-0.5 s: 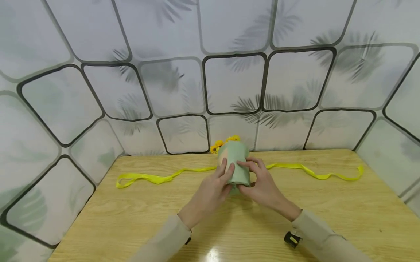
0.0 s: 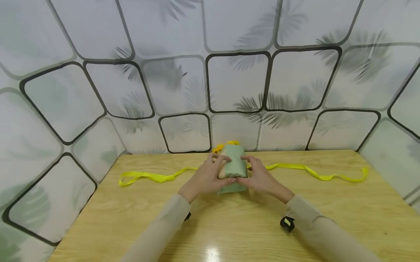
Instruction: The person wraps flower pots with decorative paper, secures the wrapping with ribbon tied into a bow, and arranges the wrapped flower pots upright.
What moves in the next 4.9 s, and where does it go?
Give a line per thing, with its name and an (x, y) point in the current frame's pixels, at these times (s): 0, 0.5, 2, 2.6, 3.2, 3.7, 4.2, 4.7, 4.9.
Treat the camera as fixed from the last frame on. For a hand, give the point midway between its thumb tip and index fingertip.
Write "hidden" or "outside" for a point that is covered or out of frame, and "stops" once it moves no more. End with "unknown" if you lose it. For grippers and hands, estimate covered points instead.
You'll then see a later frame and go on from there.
sunflower pot wrapped in green paper: (233, 166) (233, 167) (235, 185) (233, 186) (232, 184) stops
yellow ribbon: (270, 167) (270, 167) (270, 167) (270, 167) (208, 190) stops
left hand: (233, 169) (231, 170) (235, 191) (221, 184) (222, 187) (182, 177) (163, 187) (168, 175) (168, 179)
right hand: (238, 167) (237, 169) (238, 190) (237, 190) (229, 193) stops

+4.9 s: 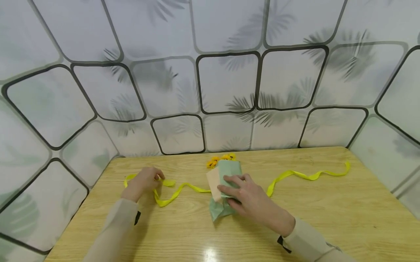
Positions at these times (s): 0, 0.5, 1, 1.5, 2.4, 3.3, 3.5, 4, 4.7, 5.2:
yellow ribbon: (201, 190) (201, 190) (200, 190) (200, 189) (224, 170) (223, 174) (223, 173) (225, 175) (232, 177) (238, 183)
left hand: (162, 181) (163, 178) (185, 163) (221, 158) (216, 173) (224, 201) (225, 202) (229, 198) stops
right hand: (222, 193) (222, 194) (222, 194) (222, 195) (222, 195) (222, 194) (224, 191) (234, 185) (247, 181) (261, 182)

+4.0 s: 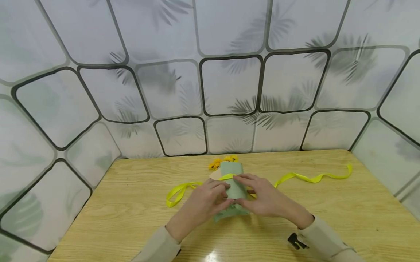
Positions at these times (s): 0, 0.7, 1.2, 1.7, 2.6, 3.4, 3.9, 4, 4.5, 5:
yellow ribbon: (227, 177) (234, 179) (240, 185) (241, 183) (240, 181) (238, 185) (239, 179) (239, 179) (240, 182) (240, 184)
right hand: (236, 187) (249, 183) (264, 184) (294, 175) (328, 169) (244, 187) (268, 173) (274, 171) (296, 176) (297, 197)

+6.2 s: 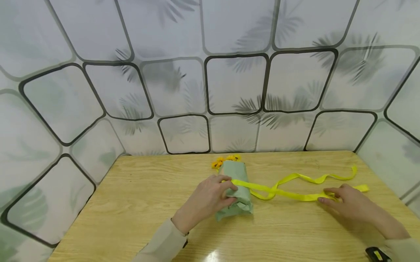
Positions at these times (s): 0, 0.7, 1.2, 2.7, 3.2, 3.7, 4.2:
yellow ribbon: (242, 183) (242, 183) (241, 183) (240, 183) (235, 175) stops
right hand: (321, 193) (332, 171) (329, 164) (234, 164) (242, 183) (244, 183) (237, 194)

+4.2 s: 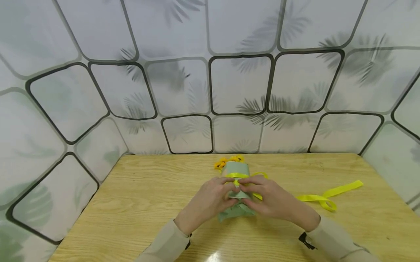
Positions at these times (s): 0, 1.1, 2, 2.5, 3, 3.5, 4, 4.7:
yellow ribbon: (238, 176) (234, 175) (231, 178) stops
left hand: (238, 199) (226, 175) (187, 185) (179, 182) (216, 179) (216, 183) (199, 182) (192, 183)

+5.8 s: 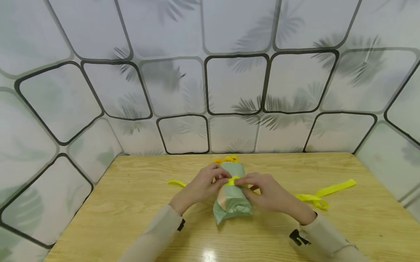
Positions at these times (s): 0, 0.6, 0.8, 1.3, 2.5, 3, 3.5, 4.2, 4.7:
right hand: (238, 188) (245, 179) (246, 180) (242, 179) (237, 174) (236, 177) (240, 176) (241, 176) (239, 173)

